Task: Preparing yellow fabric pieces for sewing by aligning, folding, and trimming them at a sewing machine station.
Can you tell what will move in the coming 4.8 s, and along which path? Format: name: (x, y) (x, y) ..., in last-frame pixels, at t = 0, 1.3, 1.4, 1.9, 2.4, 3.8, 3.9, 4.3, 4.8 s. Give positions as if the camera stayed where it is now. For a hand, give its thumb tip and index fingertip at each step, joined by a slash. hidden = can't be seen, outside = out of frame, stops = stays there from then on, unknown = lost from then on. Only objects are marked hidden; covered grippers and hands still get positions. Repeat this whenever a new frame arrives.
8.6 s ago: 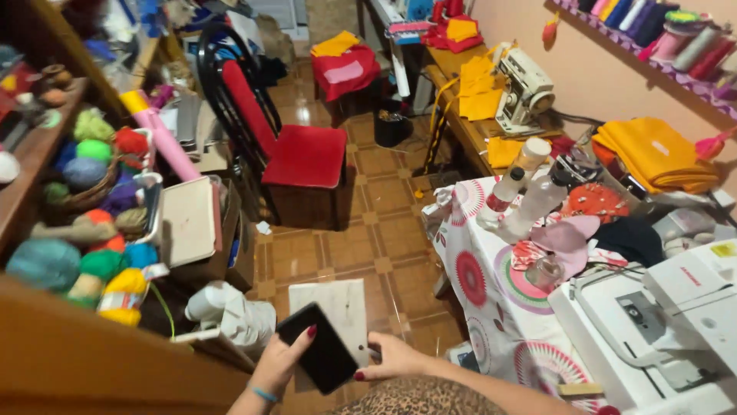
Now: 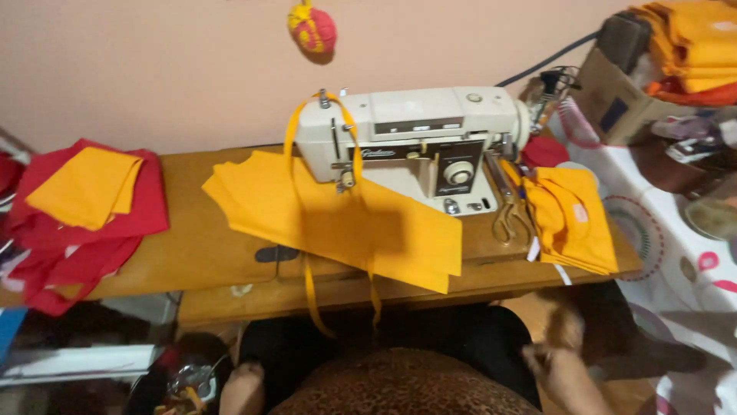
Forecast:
long narrow yellow fabric strip: (343, 121) (343, 121) (343, 121) (343, 121) (343, 121) (290, 341) (324, 317) (508, 399) (471, 351)
left hand: (256, 376)/(256, 372) (263, 381)/(251, 391) (249, 345)/(237, 353) (252, 256)/(236, 222) (256, 261)/(243, 241) (250, 259)/(236, 240) (247, 259)/(234, 239) (254, 253)/(244, 235) (255, 251)/(248, 232)

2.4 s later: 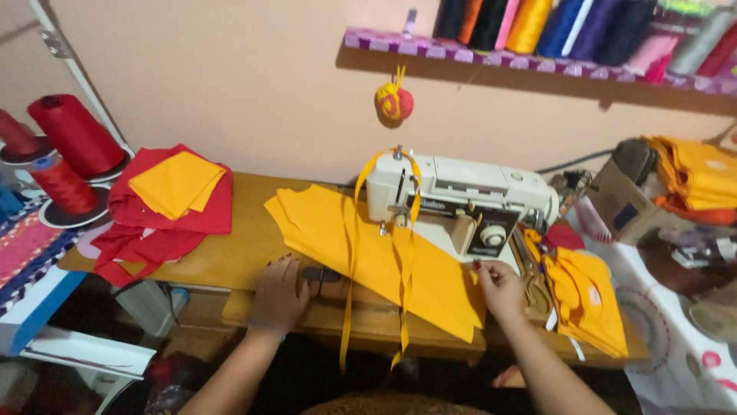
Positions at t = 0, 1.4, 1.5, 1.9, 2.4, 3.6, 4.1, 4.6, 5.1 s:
long narrow yellow fabric strip: (412, 167) (352, 353) (374, 342) outside outside (332, 283) (178, 342) (164, 373) (357, 300)
left hand: (306, 277)/(298, 257) (305, 273)/(297, 253) (303, 273)/(296, 253) (310, 269)/(304, 250) (312, 267)/(309, 249) (21, 277)/(26, 317) outside unknown
right hand: (476, 265)/(475, 266) (392, 364)/(374, 359) (418, 373)/(400, 357) outside outside unknown

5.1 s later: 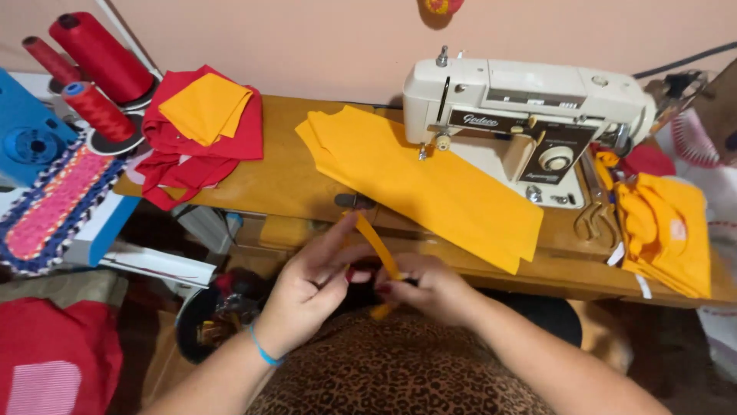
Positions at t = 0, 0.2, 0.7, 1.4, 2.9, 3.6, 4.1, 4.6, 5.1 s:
long narrow yellow fabric strip: (378, 248) (389, 235) (393, 249) (405, 247) (394, 262) (386, 264) (375, 255) (381, 261) (360, 251)
left hand: (349, 273)/(352, 218) (349, 256)/(343, 209) (391, 270)/(393, 227) (397, 256)/(405, 249) (396, 264)/(396, 268) (384, 244)/(384, 252) (375, 237)/(381, 244) (382, 242)/(385, 246) (363, 248)/(366, 253)
right hand: (380, 288)/(366, 282) (439, 257)/(424, 252) (432, 260)/(421, 241) (407, 275)/(412, 261) (405, 278)/(407, 288) (392, 278)/(394, 288) (383, 278)/(380, 282) (387, 276)/(387, 281) (518, 221)/(515, 218)

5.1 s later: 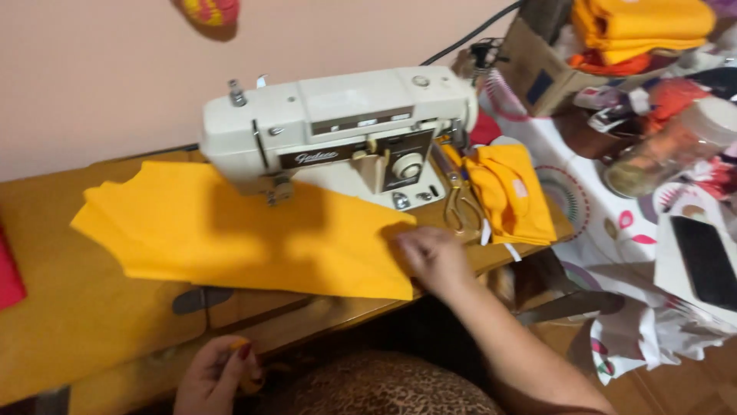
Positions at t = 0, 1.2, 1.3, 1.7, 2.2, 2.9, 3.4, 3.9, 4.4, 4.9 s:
long narrow yellow fabric strip: (243, 352) outside outside outside outside outside outside outside outside outside
gold-handled scissors: (458, 202) (410, 287) (407, 293) outside outside outside outside (265, 372) (479, 258) (462, 187)
left hand: (245, 348)/(252, 349) outside/(135, 400) outside outside outside outside outside outside (246, 385)/(254, 368) (254, 404)/(267, 390)

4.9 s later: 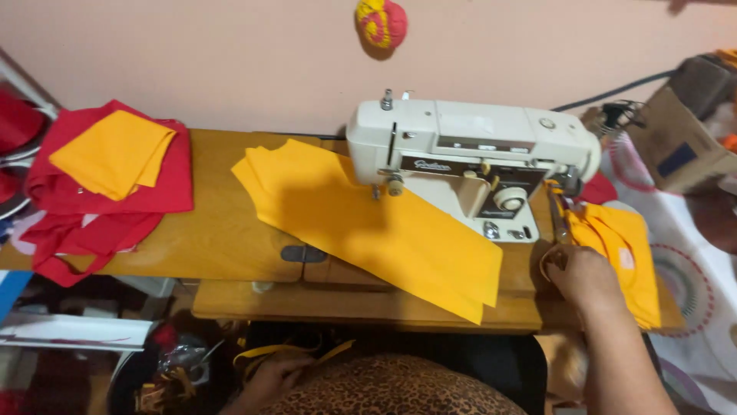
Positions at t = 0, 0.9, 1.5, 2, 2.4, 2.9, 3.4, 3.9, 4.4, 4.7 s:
long narrow yellow fabric strip: (282, 349) (228, 339) (296, 352) (285, 363) (251, 369) (251, 369) (251, 369) (251, 369) hidden hidden
large yellow cut fabric piece: (371, 225) (356, 222) (366, 222) (366, 221) (333, 246) (327, 252) (341, 275) (354, 274) stops
left hand: (303, 365)/(316, 358) (296, 371)/(307, 365) (296, 372)/(299, 361) (278, 372)/(278, 360) (300, 256)/(313, 252) (270, 213)/(252, 225) (339, 238)/(345, 229) (359, 280)/(366, 268) (385, 274)/(392, 267) (385, 273)/(394, 267)
right hand: (549, 263)/(558, 261) (404, 154)/(401, 160) (410, 239)/(410, 229) (414, 288)/(403, 267) (375, 327)/(363, 314) (370, 357)/(379, 354) (392, 308)/(384, 261) (405, 282)/(410, 263) (408, 268)/(401, 268) (417, 260)/(398, 268)

